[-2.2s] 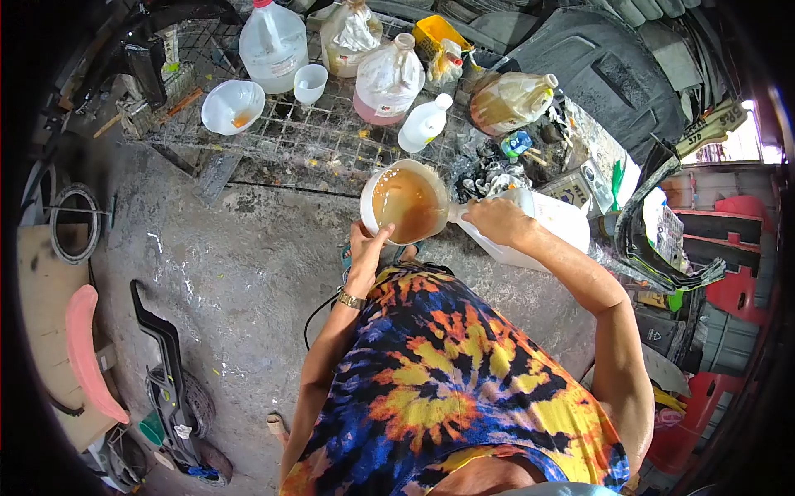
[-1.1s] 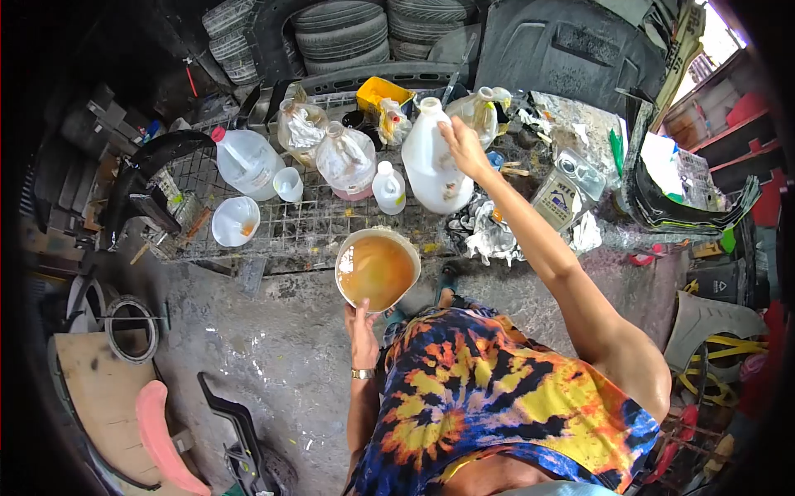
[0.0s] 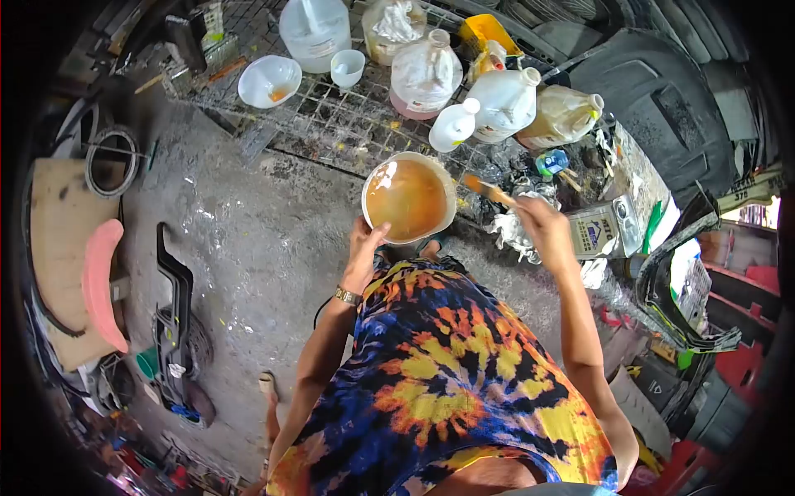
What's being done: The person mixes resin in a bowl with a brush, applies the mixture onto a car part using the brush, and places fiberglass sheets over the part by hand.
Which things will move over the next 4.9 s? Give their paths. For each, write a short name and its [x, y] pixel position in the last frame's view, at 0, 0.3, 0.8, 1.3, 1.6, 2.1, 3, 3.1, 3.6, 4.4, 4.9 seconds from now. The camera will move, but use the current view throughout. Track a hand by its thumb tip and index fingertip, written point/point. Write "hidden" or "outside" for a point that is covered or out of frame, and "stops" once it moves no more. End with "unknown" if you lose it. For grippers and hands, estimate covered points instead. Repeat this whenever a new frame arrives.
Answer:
white plastic mixing bowl of resin: [409, 198] [408, 192] [402, 186] [399, 182] [402, 181] [412, 182] [417, 186] [418, 186] [419, 190] [423, 185] [428, 185]
wooden-handled paintbrush: [493, 193] [420, 193] [410, 173] [400, 186] [433, 177] [448, 165] [421, 179] [435, 169] [422, 175] [458, 201] [464, 196]
left hand: [385, 224]/[378, 214] [390, 216]/[381, 213] [386, 210]/[376, 207] [381, 204]/[374, 204] [384, 205]/[375, 203] [391, 205]/[381, 203] [398, 207]/[386, 199] [397, 207]/[386, 200] [398, 208]/[388, 204] [402, 206]/[392, 200] [407, 205]/[397, 199]
right hand: [521, 213]/[519, 201] [432, 207]/[427, 196] [419, 170]/[421, 169] [409, 178]/[413, 178] [444, 171]/[449, 168] [457, 159]/[461, 163] [429, 175]/[433, 178] [448, 162]/[449, 168] [435, 169]/[436, 174] [466, 192]/[469, 198] [477, 189]/[476, 195]

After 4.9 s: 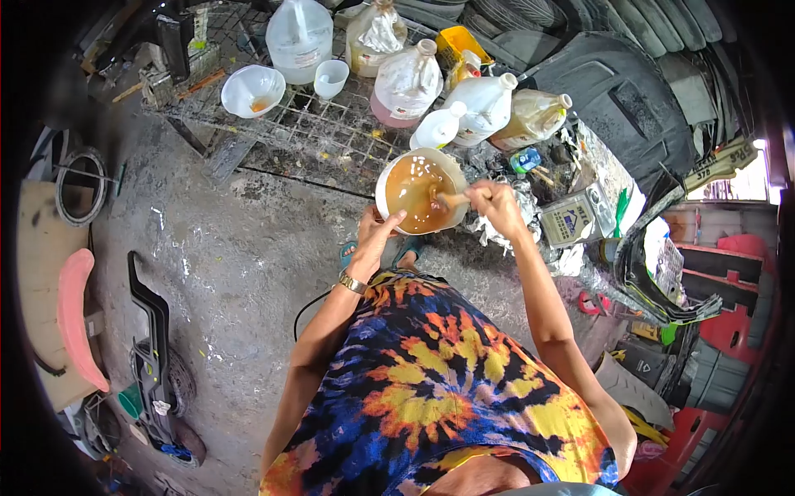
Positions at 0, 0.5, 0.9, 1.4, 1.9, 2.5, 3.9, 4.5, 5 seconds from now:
white plastic mixing bowl of resin: [421, 191] [421, 190] [423, 193] [427, 191] [428, 189] [413, 189] [429, 192] [434, 198] [438, 201]
wooden-handled paintbrush: [458, 198] [461, 200] [477, 179] [519, 171] [464, 196] [435, 210] [448, 214] [450, 221] [453, 224]
amber-stained gallon jug: [530, 119] [530, 119] [530, 119] [530, 119] [530, 119] [530, 119] [578, 157] [524, 247] [530, 252]
left hand: [403, 211]/[389, 208] [404, 209]/[391, 207] [400, 214]/[388, 211] [408, 213]/[392, 205] [407, 212]/[395, 203] [389, 216]/[380, 202] [404, 218]/[395, 209] [415, 218]/[399, 211] [420, 221]/[403, 216]
right hand: [469, 191]/[468, 197] [469, 189]/[471, 197] [490, 176]/[488, 176] [534, 179]/[538, 172] [470, 211]/[473, 196] [538, 169]/[538, 163] [589, 121]/[589, 118] [495, 212]/[502, 205] [499, 221]/[506, 210]

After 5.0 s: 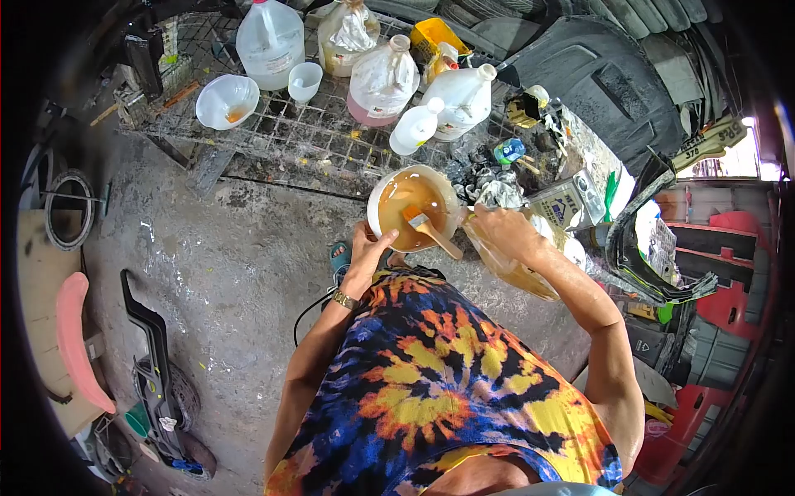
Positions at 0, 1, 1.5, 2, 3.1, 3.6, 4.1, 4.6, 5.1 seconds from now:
white plastic mixing bowl of resin: [412, 208] [439, 201] [401, 207] [394, 213] [364, 178] [390, 186] [393, 186] [397, 186] [403, 172]
wooden-handled paintbrush: [430, 231] [457, 223] [425, 223] [420, 223] [381, 200] [403, 208] [406, 211] [409, 208] [421, 196]
amber-stained gallon jug: [511, 254] [560, 194] [569, 86] [527, 102] [524, 113] stops
small white bottle with yellow label: [416, 128] [416, 128] [416, 128] [416, 128] [449, 160] [457, 244] [462, 245] [466, 247] [480, 217]
left hand: [395, 231]/[379, 225] [416, 225]/[404, 213] [385, 243]/[374, 228] [387, 246]/[377, 231] [336, 197]/[331, 195] [368, 201]/[360, 196] [372, 200]/[364, 193] [375, 199]/[366, 193] [380, 186]/[374, 180]
right hand: [476, 225]/[484, 213] [593, 164]/[588, 173] [589, 71]/[580, 73] [557, 97]/[549, 99] [442, 132]/[455, 134] [428, 207]/[440, 209] [435, 203]/[446, 209] [435, 207]/[444, 214] [454, 201]/[458, 202]

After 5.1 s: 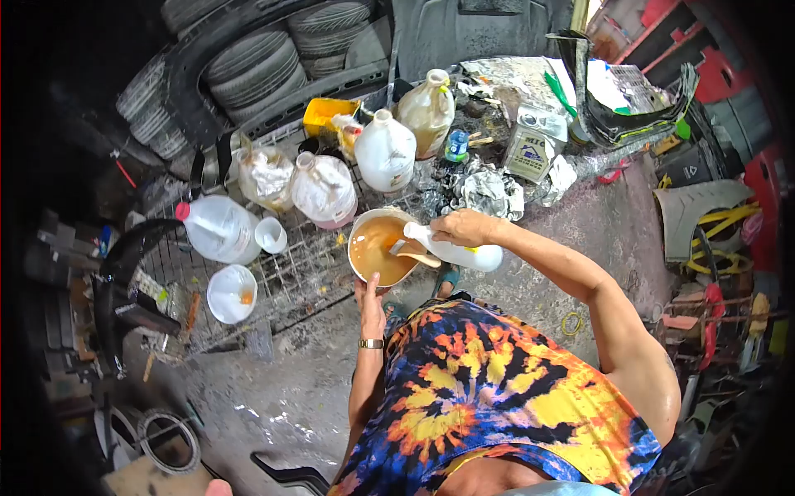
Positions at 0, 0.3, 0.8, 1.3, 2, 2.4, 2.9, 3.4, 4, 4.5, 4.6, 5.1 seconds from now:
white plastic mixing bowl of resin: [384, 247] [377, 246] [350, 293] [374, 283] [465, 255] [545, 242] [597, 231] [636, 194] [655, 175] [670, 166] [670, 163] [669, 151]
wooden-handled paintbrush: [412, 252] [403, 247] [378, 291] [402, 286] [502, 270] [587, 244] [628, 233] [665, 200] [680, 171] [679, 152] [685, 151] [681, 140]
small white bottle with yellow label: [456, 248] [448, 189] [410, 187] [416, 191] [381, 64] stops
left hand: [376, 274]/[370, 270] [365, 277]/[361, 267] [346, 326]/[342, 316] [365, 314]/[356, 304] [442, 270]/[440, 259] [521, 241]/[522, 242] [579, 221]/[574, 222] [624, 180]/[615, 186] [646, 165]/[639, 169] [663, 159]/[655, 162] [663, 156]/[653, 159] [666, 148]/[659, 151]
right hand: [436, 240]/[441, 235] [444, 178]/[456, 182] [410, 186]/[417, 187] [417, 197]/[423, 186] [501, 297]/[502, 285] [586, 247]/[587, 246] [636, 232]/[632, 234] [672, 199]/[667, 204] [684, 172]/[681, 175] [686, 151]/[682, 154] [691, 150]/[689, 153] [684, 141]/[682, 141]

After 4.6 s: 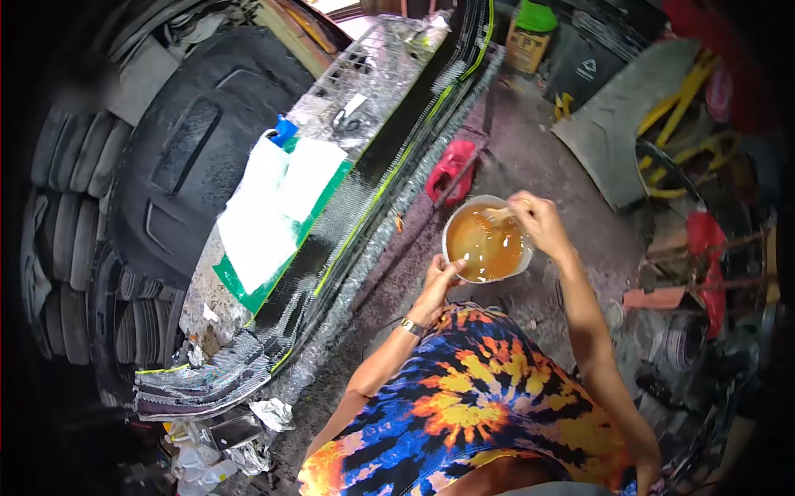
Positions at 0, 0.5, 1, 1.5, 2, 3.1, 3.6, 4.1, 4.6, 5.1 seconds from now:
white plastic mixing bowl of resin: [487, 239] [479, 204] [479, 188] [482, 184] [468, 223] [395, 290] [384, 295] [373, 296] [373, 292] [372, 301]
wooden-handled paintbrush: [501, 215] [482, 192] [493, 184] [509, 175] [490, 195] [394, 262] [365, 277] [336, 260] [380, 280] [372, 252]
left hand: [462, 260]/[456, 253] [465, 224]/[459, 228] [475, 215]/[466, 220] [487, 210]/[476, 216] [478, 255]/[465, 256] [411, 324]/[402, 320] [397, 331]/[391, 326] [383, 332]/[381, 328] [388, 327]/[383, 324] [387, 334]/[380, 326]
right hand: [513, 202]/[512, 204] [489, 190]/[487, 187] [495, 178]/[495, 176] [507, 168]/[505, 167] [489, 186]/[487, 185] [394, 262]/[393, 256] [360, 267]/[361, 264] [334, 240]/[331, 240] [398, 272]/[380, 280] [384, 240]/[372, 240]

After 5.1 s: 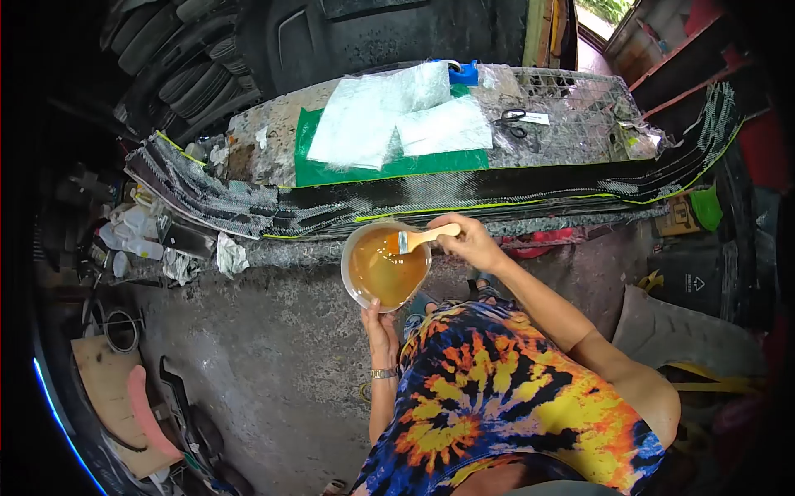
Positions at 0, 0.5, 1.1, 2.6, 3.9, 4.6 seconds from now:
white plastic mixing bowl of resin: [386, 265] [364, 279] [387, 277] [444, 263] [446, 236] [399, 287]
wooden-handled paintbrush: [421, 237] [433, 194] [502, 190] [545, 185] [512, 188] [511, 176]
left hand: [373, 299]/[374, 287] [359, 315]/[358, 303] [384, 313]/[378, 298] [441, 300]/[428, 285] [440, 273]/[431, 263] [406, 328]/[396, 315]
right hand: [438, 237]/[430, 228] [448, 199]/[440, 190] [518, 199]/[515, 194] [561, 195]/[558, 192] [526, 187]/[519, 183] [521, 186]/[520, 185]

